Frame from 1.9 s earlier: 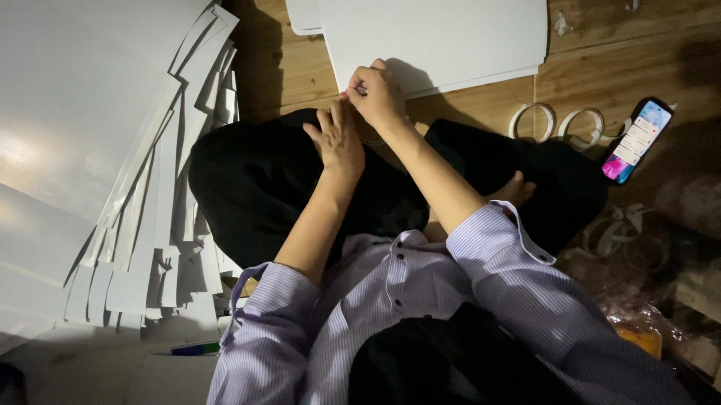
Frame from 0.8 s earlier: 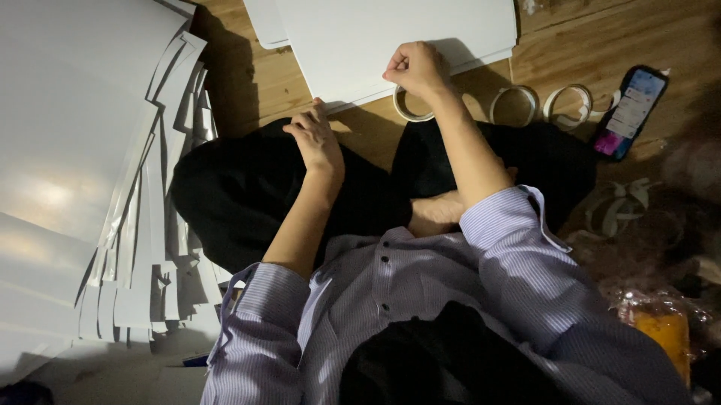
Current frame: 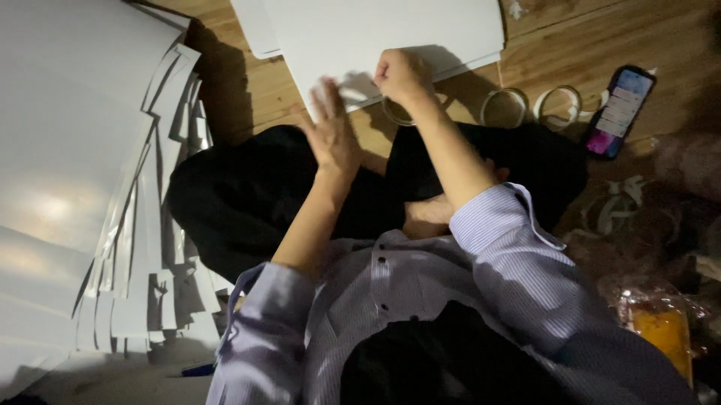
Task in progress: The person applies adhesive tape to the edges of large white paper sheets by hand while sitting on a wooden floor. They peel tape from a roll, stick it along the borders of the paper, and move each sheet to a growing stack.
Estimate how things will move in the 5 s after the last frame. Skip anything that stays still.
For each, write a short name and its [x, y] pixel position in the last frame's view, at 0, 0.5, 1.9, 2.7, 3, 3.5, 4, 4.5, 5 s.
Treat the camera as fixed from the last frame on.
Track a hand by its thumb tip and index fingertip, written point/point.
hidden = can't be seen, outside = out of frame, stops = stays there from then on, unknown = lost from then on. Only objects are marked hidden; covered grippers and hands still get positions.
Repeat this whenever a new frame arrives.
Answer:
white tape roll: [403, 106] [476, 79] [467, 87] [528, 62] [521, 66] [515, 70] stops
large white paper sheet: [389, 43] [379, 41] [377, 31] [366, 26] [369, 27] [370, 27] [368, 26] [371, 25] [363, 14]
left hand: [349, 128]/[334, 84] [391, 130]/[375, 81] [390, 126]/[375, 80] [440, 109]/[437, 59] [441, 107]/[439, 60] [442, 110]/[438, 61] [439, 112]/[438, 61] [441, 110]/[439, 60] [458, 82]/[471, 45]
right hand: [378, 78]/[377, 82] [441, 64]/[444, 62] [444, 59]/[447, 58] [496, 46]/[501, 43] [494, 40]/[497, 38] [497, 41]/[499, 39] [492, 42]/[494, 39] [495, 42]/[497, 40] [500, 36]/[501, 45]

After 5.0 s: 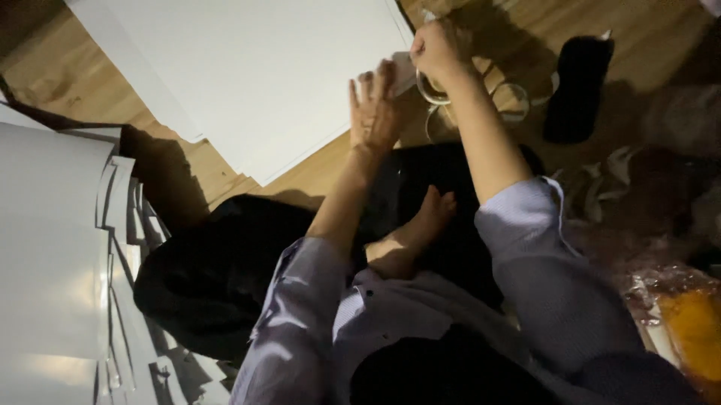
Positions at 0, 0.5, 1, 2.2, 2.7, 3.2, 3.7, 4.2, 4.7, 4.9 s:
white tape roll: [438, 82] [448, 71] [412, 120] [403, 143] [271, 203] [272, 202] [257, 192] [327, 260] [327, 272] [329, 273]
large white paper sheet: [270, 73] [284, 71] [276, 71] [279, 64] [279, 64] [267, 80] [256, 93] [259, 68] outside outside
left hand: [388, 109]/[390, 70] [422, 97]/[414, 63] [378, 93]/[358, 67] [225, 160]/[225, 171] [235, 158]/[244, 147] [238, 162]/[241, 149] [207, 181]/[210, 170] [224, 175]/[210, 144] outside outside
right hand: [419, 51]/[420, 62] [418, 60]/[415, 54] [370, 53]/[404, 28] [341, 141]/[361, 92] [223, 204]/[235, 180] [227, 198]/[241, 184] [229, 177]/[237, 183] [316, 227]/[310, 221] [307, 259]/[307, 250] [308, 261]/[309, 253]

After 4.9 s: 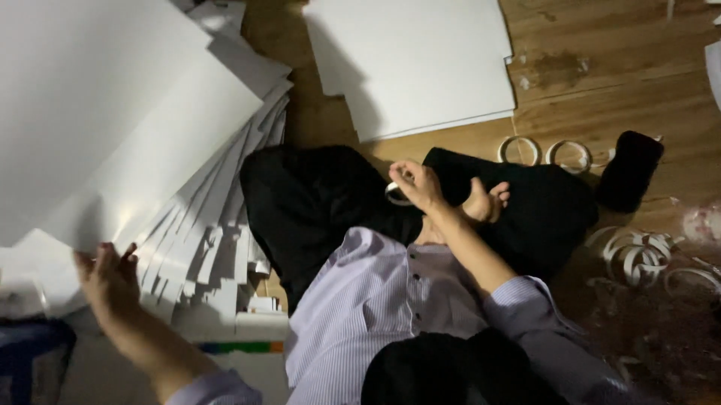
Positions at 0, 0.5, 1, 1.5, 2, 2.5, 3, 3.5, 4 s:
white tape roll: [400, 192] [408, 187] [432, 173] [426, 172] [429, 166] [418, 157] [411, 159] [408, 172] [389, 142]
large white paper sheet: [118, 113] [152, 158] stops
left hand: [115, 242]/[97, 248] [140, 248]/[110, 274] [340, 239]/[336, 175] [331, 229]/[338, 177] [380, 141]/[371, 98] [361, 146]/[373, 103] [371, 140]/[383, 90] [357, 148]/[340, 113] [357, 138]/[347, 125]
right hand: [392, 171]/[392, 170] [404, 169]/[410, 161] [430, 175]/[447, 152] [427, 177]/[434, 156] [428, 172]/[432, 151] [415, 162]/[417, 142] [405, 159]/[408, 144] [397, 145]/[399, 150] [377, 127]/[378, 125]

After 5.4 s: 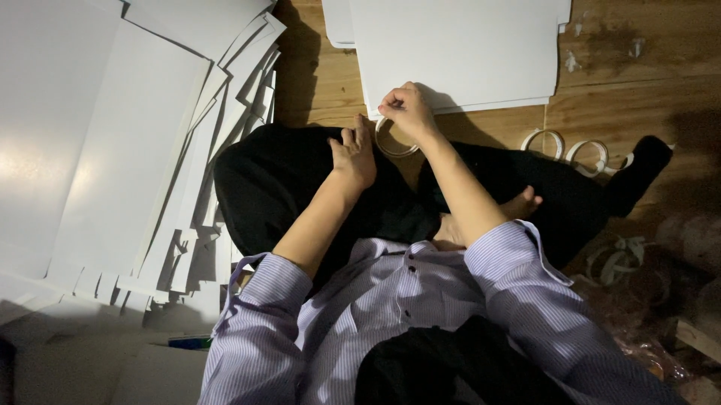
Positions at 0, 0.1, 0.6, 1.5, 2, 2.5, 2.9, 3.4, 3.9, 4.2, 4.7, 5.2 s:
white tape roll: [397, 136] [397, 136] [400, 135] [396, 138] [395, 137] [398, 135] [400, 138] [452, 129] [476, 119] [471, 126] stops
left hand: [366, 158]/[363, 126] [366, 158]/[363, 126] [366, 161]/[363, 129] [369, 161]/[363, 126] [371, 161]/[364, 126] [366, 143]/[371, 114] [359, 142]/[368, 113] [360, 153]/[370, 110] [361, 145]/[372, 108] stops
right hand: [381, 110]/[384, 108] [381, 111]/[384, 108] [385, 113]/[388, 112] [378, 109]/[384, 111] [379, 108]/[385, 111] [380, 109]/[388, 108] [385, 126]/[391, 106] [423, 108]/[431, 102] [447, 97]/[453, 95] [451, 96]/[452, 101] stops

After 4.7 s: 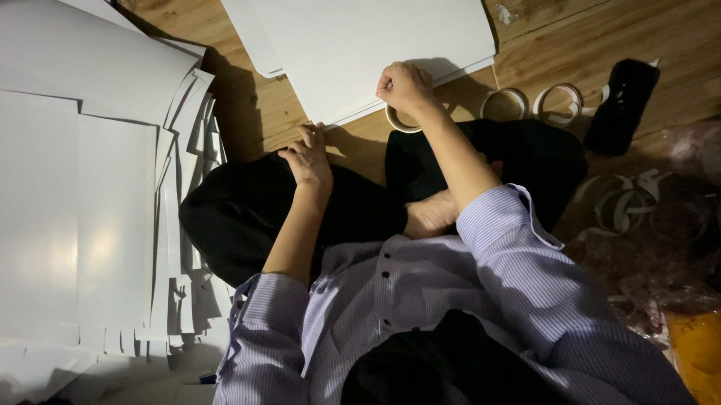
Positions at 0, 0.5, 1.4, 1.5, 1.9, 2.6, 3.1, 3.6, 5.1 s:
white tape roll: [407, 114] [406, 113] [404, 124] [408, 123] [470, 75] [467, 89] [466, 90] [446, 105] [457, 87]
large white paper sheet: [374, 49] [373, 49] [370, 35] [370, 36] [366, 24] [366, 29] [368, 27] stops
left hand: [315, 159]/[316, 123] [316, 161]/[315, 125] [379, 147]/[361, 104] [377, 148]/[360, 104] [379, 141]/[359, 102] [377, 143]/[360, 101] [376, 144]/[361, 102] [361, 135]/[345, 99] [361, 135]/[345, 99]
right hand: [381, 89]/[382, 96] [381, 90]/[381, 95] [377, 99]/[379, 93] [378, 97]/[378, 76] [435, 68]/[437, 69] [439, 70]/[440, 69] [440, 70]/[440, 70] [423, 76]/[426, 75] [435, 70]/[434, 75]

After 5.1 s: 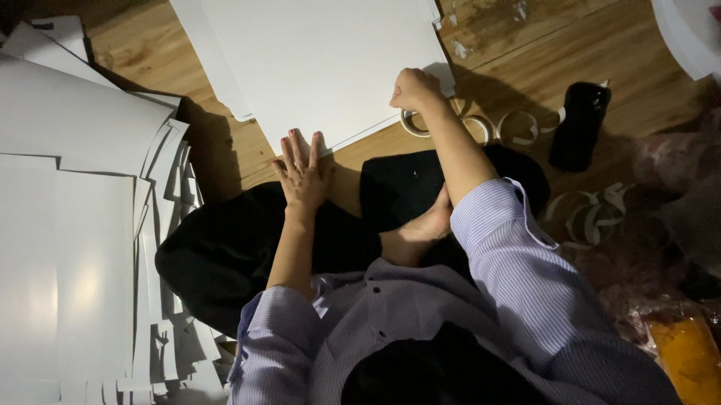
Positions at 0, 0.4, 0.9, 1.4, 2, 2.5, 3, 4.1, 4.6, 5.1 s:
white tape roll: [420, 117] [419, 119] [418, 120] [419, 121] [404, 133] [455, 99] [467, 101] [464, 107] stops
large white paper sheet: [332, 65] [331, 68] [331, 71] [331, 71] [321, 70] [316, 60] [319, 57] [319, 69] [316, 64] [315, 63]
left hand: [334, 167]/[315, 135] [334, 166]/[314, 135] [333, 166]/[314, 135] [333, 168]/[313, 135] [389, 148]/[368, 105] [398, 145]/[383, 103] [397, 144]/[383, 104] [396, 145]/[383, 106] [395, 146]/[383, 106] [392, 133]/[391, 107]
right hand: [398, 103]/[397, 108] [393, 105]/[400, 110] [393, 104]/[395, 108] [394, 106]/[393, 109] [382, 107]/[383, 104] [422, 74]/[433, 73] [442, 83]/[440, 84] [441, 87]/[441, 86] stops

